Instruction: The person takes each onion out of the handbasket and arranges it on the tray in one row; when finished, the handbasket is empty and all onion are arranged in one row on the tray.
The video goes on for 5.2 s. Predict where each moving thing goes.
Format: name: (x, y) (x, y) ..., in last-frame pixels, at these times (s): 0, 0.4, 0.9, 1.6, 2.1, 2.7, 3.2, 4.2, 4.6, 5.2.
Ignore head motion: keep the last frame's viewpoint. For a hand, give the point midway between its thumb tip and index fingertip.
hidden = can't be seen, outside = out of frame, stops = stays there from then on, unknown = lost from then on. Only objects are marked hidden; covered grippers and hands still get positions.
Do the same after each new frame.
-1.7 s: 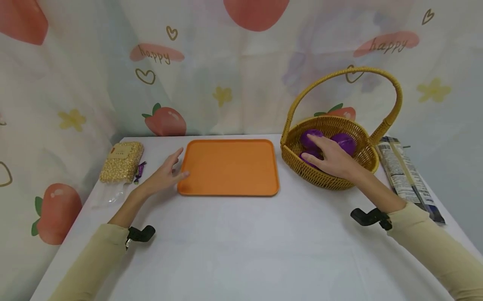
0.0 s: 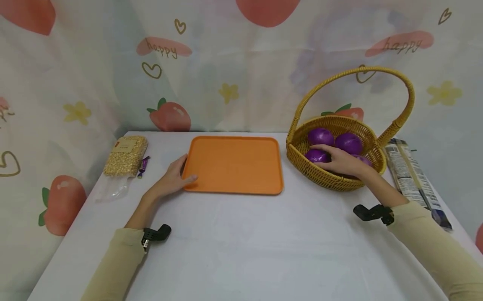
dark purple onion: (317, 158) (317, 158) (317, 158) (320, 153) (320, 153) (321, 151) (322, 149) (309, 156) (299, 158) (283, 159)
right hand: (319, 156) (319, 156) (318, 155) (322, 145) (320, 148) (322, 144) (326, 143) (309, 147) (300, 151) (285, 152)

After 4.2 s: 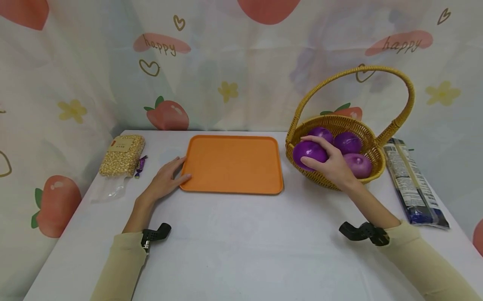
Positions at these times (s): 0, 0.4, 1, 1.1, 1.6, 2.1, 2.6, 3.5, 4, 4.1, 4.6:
dark purple onion: (309, 156) (299, 158) (284, 159) (282, 159) (273, 158) (266, 155) (255, 152) (250, 149) (242, 144) (241, 143) (233, 138)
right hand: (310, 147) (301, 150) (286, 152) (283, 151) (275, 152) (267, 149) (257, 145) (251, 141) (244, 137) (241, 136) (235, 131)

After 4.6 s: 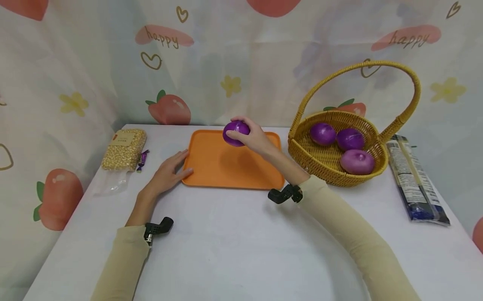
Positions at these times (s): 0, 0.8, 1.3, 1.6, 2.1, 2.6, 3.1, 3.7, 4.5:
dark purple onion: (236, 134) (224, 130) (219, 130) (216, 132) (218, 132) (217, 134) stops
right hand: (238, 126) (226, 123) (222, 124) (219, 126) (222, 127) (222, 128) stops

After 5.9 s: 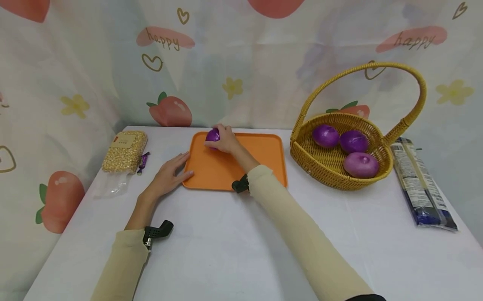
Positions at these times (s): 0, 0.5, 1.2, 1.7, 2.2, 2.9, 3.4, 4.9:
right hand: (218, 135) (218, 135) (220, 133) (225, 127) (232, 122) (245, 123) unknown

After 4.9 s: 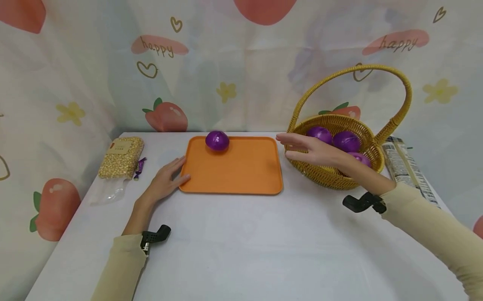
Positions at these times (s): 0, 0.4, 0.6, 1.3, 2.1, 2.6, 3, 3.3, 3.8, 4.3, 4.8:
light purple onion: (355, 164) (355, 164) (355, 164) (355, 164) (355, 164) (355, 164) (355, 164) (351, 165) (344, 167) (343, 167) (338, 167)
right hand: (289, 146) (304, 150) (311, 150) (333, 151) (349, 154) (353, 156) (352, 159) (348, 161) (339, 166) (337, 168) (334, 168)

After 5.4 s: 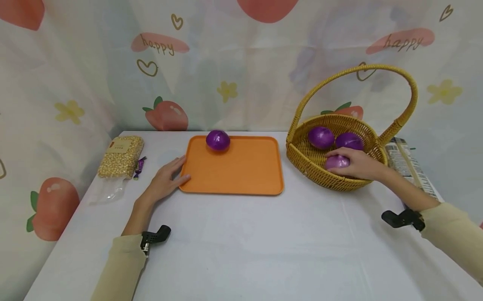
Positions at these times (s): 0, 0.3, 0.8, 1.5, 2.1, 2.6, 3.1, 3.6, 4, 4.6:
light purple onion: (340, 166) (339, 163) (340, 162) (341, 161) (342, 161) (343, 160) (344, 160) (346, 158) (346, 154) (337, 154)
right hand: (336, 164) (336, 162) (337, 160) (338, 158) (339, 157) (341, 155) (341, 155) (342, 154) (342, 151) (335, 150)

